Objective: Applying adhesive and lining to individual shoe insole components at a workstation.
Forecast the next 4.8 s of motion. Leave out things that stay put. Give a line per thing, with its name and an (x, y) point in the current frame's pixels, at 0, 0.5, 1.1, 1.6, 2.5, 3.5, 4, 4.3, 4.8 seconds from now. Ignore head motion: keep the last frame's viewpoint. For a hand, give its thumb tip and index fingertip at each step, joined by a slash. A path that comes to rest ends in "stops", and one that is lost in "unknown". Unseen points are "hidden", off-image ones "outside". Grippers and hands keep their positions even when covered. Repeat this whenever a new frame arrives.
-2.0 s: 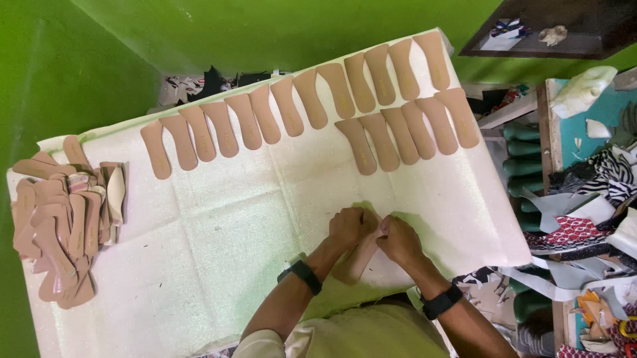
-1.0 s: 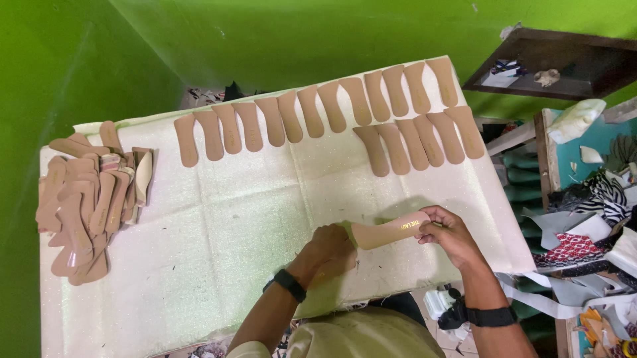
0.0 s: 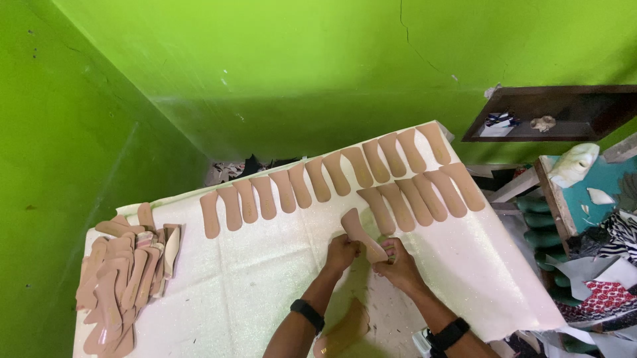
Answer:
tan insole with gold logo: (362, 237) (358, 222) (358, 217) (361, 216) (362, 214) stops
tan insole with gold logo: (344, 329) (344, 329) (344, 329) (344, 329) (344, 329) (347, 322) (353, 320) (352, 323) (360, 325)
left hand: (357, 242)/(358, 245) (349, 227)/(349, 229) (352, 220)/(350, 219) (351, 214)/(350, 214) (351, 210)/(351, 215) (331, 273)/(327, 272) (358, 301)/(351, 301) (357, 304)/(352, 302) (365, 319)/(357, 317)
right hand: (375, 266)/(382, 246) (367, 250)/(370, 235) (367, 236)/(368, 226) (370, 236)/(372, 227) (371, 240)/(373, 228) (362, 295)/(359, 283) (366, 320)/(372, 316) (364, 325)/(371, 320) (375, 329)/(380, 325)

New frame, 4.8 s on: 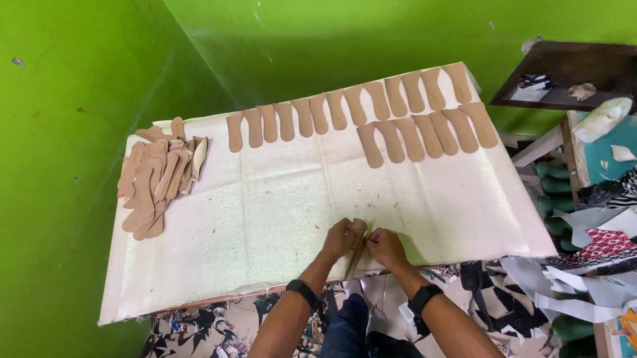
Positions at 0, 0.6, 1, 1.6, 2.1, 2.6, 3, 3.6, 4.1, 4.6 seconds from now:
tan insole with gold logo: (355, 248) (327, 231) (285, 214) (298, 211) (301, 209) (338, 180) (348, 165) (354, 151) (355, 145) (354, 144)
tan insole with gold logo: (352, 249) (330, 226) (291, 209) (258, 236) (255, 243) stops
left hand: (360, 229)/(353, 229) (326, 208)/(325, 205) (280, 191)/(280, 192) (265, 210)/(264, 204) (305, 184)/(307, 190) (329, 156)/(332, 161) (336, 150)/(335, 155) (344, 145)/(343, 145) (345, 139)/(341, 139) (343, 138)/(340, 138)
right hand: (368, 242)/(372, 240) (333, 215)/(347, 209) (298, 197)/(303, 198) (314, 193)/(315, 193) (313, 189)/(313, 190) (344, 197)/(345, 199) (359, 184)/(364, 180) (364, 165)/(362, 160) (358, 163)/(361, 155) (358, 165)/(361, 154)

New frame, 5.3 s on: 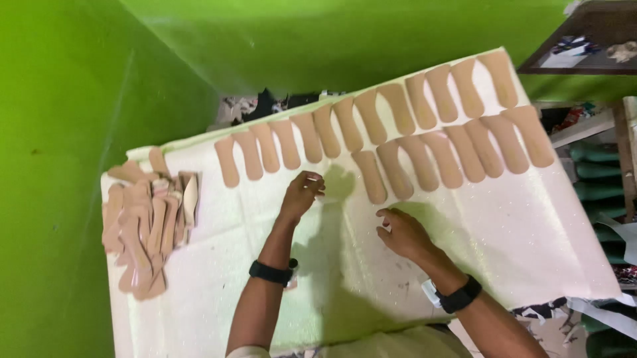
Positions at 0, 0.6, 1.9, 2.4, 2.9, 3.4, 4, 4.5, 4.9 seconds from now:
tan insole with gold logo: (288, 282) (281, 271) (309, 259) (323, 246) (343, 219) (348, 196) (349, 182) stops
left hand: (319, 182)/(320, 180) (276, 289)/(267, 271) (298, 248)/(284, 257) (305, 237)/(305, 232) (326, 210)/(326, 216) (337, 184)/(332, 185) (340, 169)/(334, 170) stops
right hand: (380, 230)/(380, 216) (306, 289)/(303, 272) (314, 281)/(307, 281) (326, 280)/(326, 279) (354, 251)/(355, 250) (358, 225)/(361, 216) (355, 215)/(357, 200) stops

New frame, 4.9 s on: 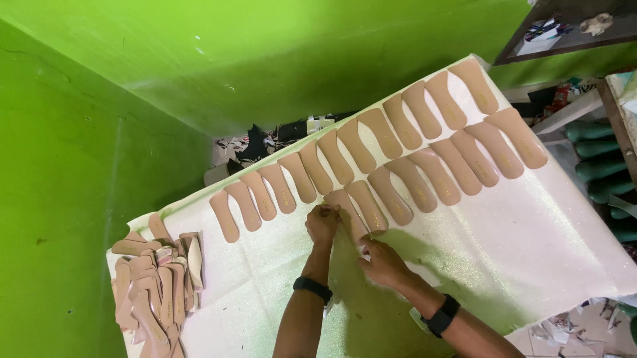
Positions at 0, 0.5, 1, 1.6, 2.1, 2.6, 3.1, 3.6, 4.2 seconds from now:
tan insole with gold logo: (165, 296) (165, 296) (165, 296) (165, 296) (165, 296) (165, 296) (165, 296) (161, 288) (170, 283)
left hand: (338, 206)/(333, 211) (341, 205)/(334, 209) (338, 204)/(333, 210) (335, 205)/(331, 208) (333, 216)/(332, 215) (278, 270)/(283, 268) (184, 338)/(188, 332) (142, 332)/(134, 323) (151, 325)/(142, 318)
right hand: (359, 259)/(363, 240) (364, 261)/(365, 243) (371, 263)/(369, 246) (373, 264)/(372, 248) (373, 269)/(371, 253) (348, 289)/(347, 272) (268, 332)/(274, 311) (240, 342)/(247, 322) (237, 343)/(246, 321)

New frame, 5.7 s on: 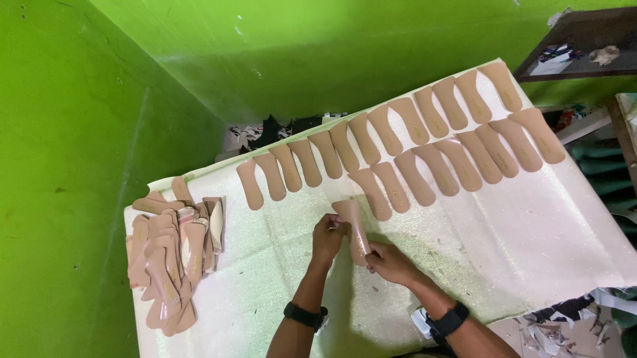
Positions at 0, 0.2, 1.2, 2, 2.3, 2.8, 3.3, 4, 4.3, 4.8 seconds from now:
tan insole with gold logo: (354, 231) (352, 221) (353, 195) stops
tan insole with gold logo: (196, 254) (196, 254) (196, 254) (196, 254) (196, 254) (196, 254) (196, 254) (196, 254) (196, 254) (196, 240)
left hand: (347, 224)/(343, 223) (343, 215)/(339, 214) (344, 191)/(340, 192) (346, 192)/(341, 194) (345, 192)/(341, 194) (346, 192)/(341, 195) (344, 195)/(338, 196) (306, 225)/(307, 226) (239, 254)/(241, 253) (199, 271)/(181, 266)
right hand: (367, 255)/(365, 258) (368, 247)/(370, 243) (365, 235)/(363, 219) (363, 238)/(363, 221) (363, 238)/(363, 221) (365, 239)/(363, 219) (366, 240)/(363, 220) (338, 258)/(337, 242) (302, 280)/(302, 266) (273, 301)/(276, 285)

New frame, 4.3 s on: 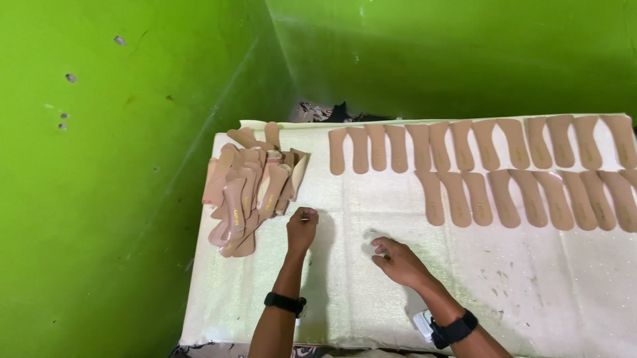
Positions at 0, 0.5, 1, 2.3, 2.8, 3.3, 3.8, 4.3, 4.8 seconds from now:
tan insole with gold logo: (273, 191) (273, 188) (271, 191) (402, 216) (407, 203) (406, 204) (413, 203) stops
left hand: (314, 214)/(314, 214) (271, 215)/(256, 205) (269, 215)/(264, 212) (395, 215)/(394, 216) (400, 203)/(395, 204) (403, 203)/(398, 204) stops
right hand: (374, 258)/(374, 245) (342, 266)/(345, 253) (337, 265)/(341, 253) (403, 241)/(397, 242) (413, 234)/(413, 239) (409, 237)/(411, 242) stops

